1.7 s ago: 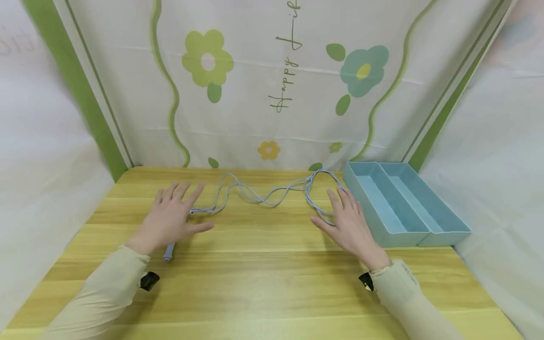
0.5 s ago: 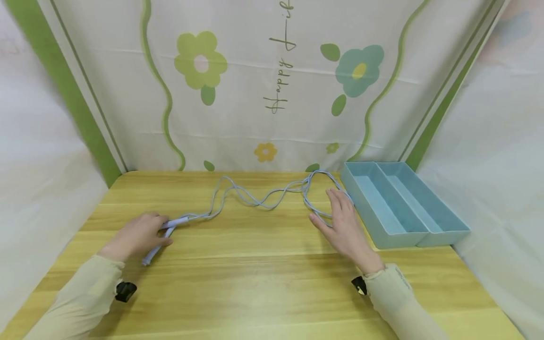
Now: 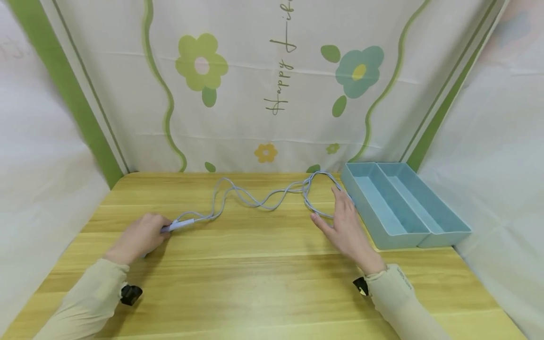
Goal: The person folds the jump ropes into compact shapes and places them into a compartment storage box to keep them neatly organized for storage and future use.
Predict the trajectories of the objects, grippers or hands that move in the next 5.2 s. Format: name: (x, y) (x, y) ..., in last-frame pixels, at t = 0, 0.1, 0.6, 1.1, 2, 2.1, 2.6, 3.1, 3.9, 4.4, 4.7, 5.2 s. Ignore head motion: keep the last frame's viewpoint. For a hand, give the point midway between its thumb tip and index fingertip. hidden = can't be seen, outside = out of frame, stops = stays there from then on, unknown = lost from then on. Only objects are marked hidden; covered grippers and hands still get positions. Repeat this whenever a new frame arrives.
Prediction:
light blue jump rope: (255, 203) (256, 203) (259, 205) (261, 207) (274, 200) (274, 201) (276, 201) (276, 204) (278, 206) (274, 202) (273, 199) (278, 200)
left hand: (167, 236) (167, 234) (183, 226) (220, 218) (261, 209) (261, 210) (261, 210) (268, 219) (270, 226) (267, 216) (264, 212) (255, 200)

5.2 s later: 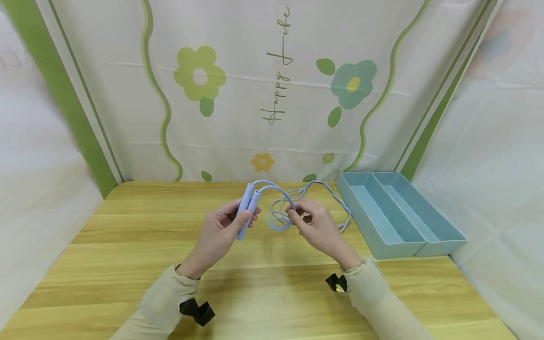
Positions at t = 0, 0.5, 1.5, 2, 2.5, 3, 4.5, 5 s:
light blue jump rope: (275, 210) (275, 214) (275, 220) (277, 224) (278, 225) (276, 225) (253, 212) (266, 222)
left hand: (252, 210) (257, 214) (274, 231) (276, 240) (278, 239) (276, 242) (247, 223) (261, 231)
right hand: (286, 215) (286, 216) (283, 213) (283, 216) (281, 216) (280, 218) (278, 239) (282, 233)

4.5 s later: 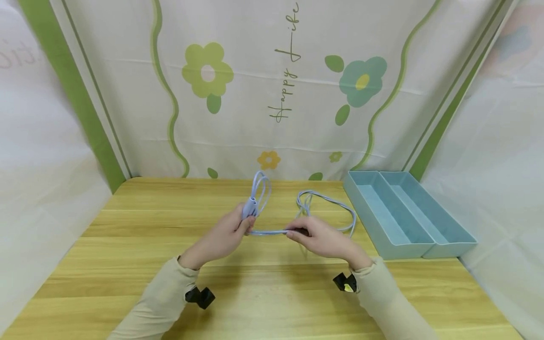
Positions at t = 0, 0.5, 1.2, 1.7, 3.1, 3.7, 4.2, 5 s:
light blue jump rope: (259, 210) (271, 219) (278, 237) (284, 241) (287, 242) (287, 245) (284, 231) (273, 216)
left hand: (253, 221) (266, 229) (281, 240) (285, 244) (289, 248) (292, 250) (285, 235) (268, 219)
right hand: (284, 237) (287, 231) (282, 238) (284, 236) (295, 237) (295, 235) (297, 235) (277, 243)

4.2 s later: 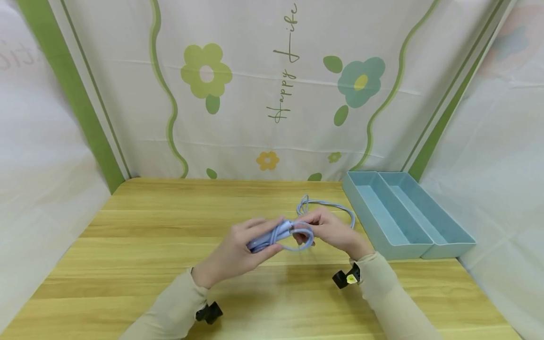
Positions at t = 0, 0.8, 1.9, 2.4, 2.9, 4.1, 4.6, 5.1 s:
light blue jump rope: (282, 231) (271, 216) (275, 225) (276, 227) (273, 239) (272, 247) stops
left hand: (283, 236) (266, 220) (269, 233) (267, 238) (263, 247) (267, 253) (275, 254) (276, 252)
right hand: (295, 235) (275, 244) (275, 247) (276, 249) (277, 253) (275, 247) (275, 246) (280, 244)

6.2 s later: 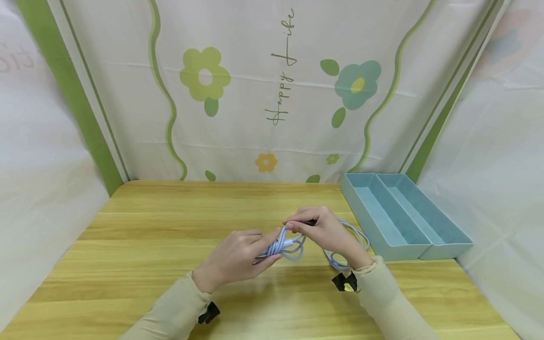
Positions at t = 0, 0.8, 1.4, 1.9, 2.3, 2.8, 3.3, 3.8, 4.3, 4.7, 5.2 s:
light blue jump rope: (281, 245) (284, 243) (262, 213) (263, 215) (263, 216) (266, 220) (271, 229) stops
left hand: (282, 247) (285, 247) (261, 219) (259, 216) (261, 219) (265, 226) (269, 233) (271, 230) (269, 230) (267, 232) (265, 232)
right hand: (287, 229) (290, 228) (285, 231) (280, 239) (281, 239) (281, 240) (277, 246) (276, 246) (274, 246) (274, 246) (273, 241)

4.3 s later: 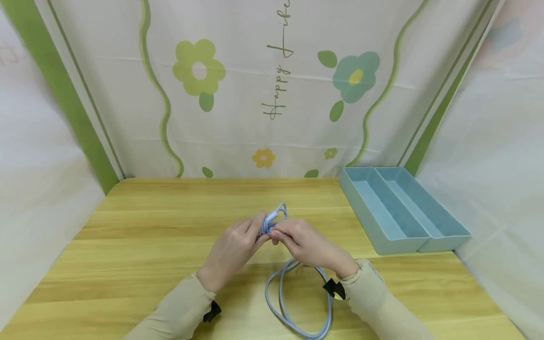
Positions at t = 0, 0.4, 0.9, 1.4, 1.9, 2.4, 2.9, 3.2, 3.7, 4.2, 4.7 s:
light blue jump rope: (269, 225) (270, 226) (269, 227) (268, 227) (268, 231) (269, 239) (270, 240) (270, 243) (274, 242) stops
left hand: (268, 226) (266, 229) (263, 229) (261, 230) (264, 236) (268, 243) (273, 243) (269, 246) (269, 247) (272, 245) (276, 243)
right hand: (273, 243) (273, 242) (271, 238) (273, 234) (273, 235) (272, 237) (273, 235) (272, 236) (277, 233) (279, 227) (280, 228)

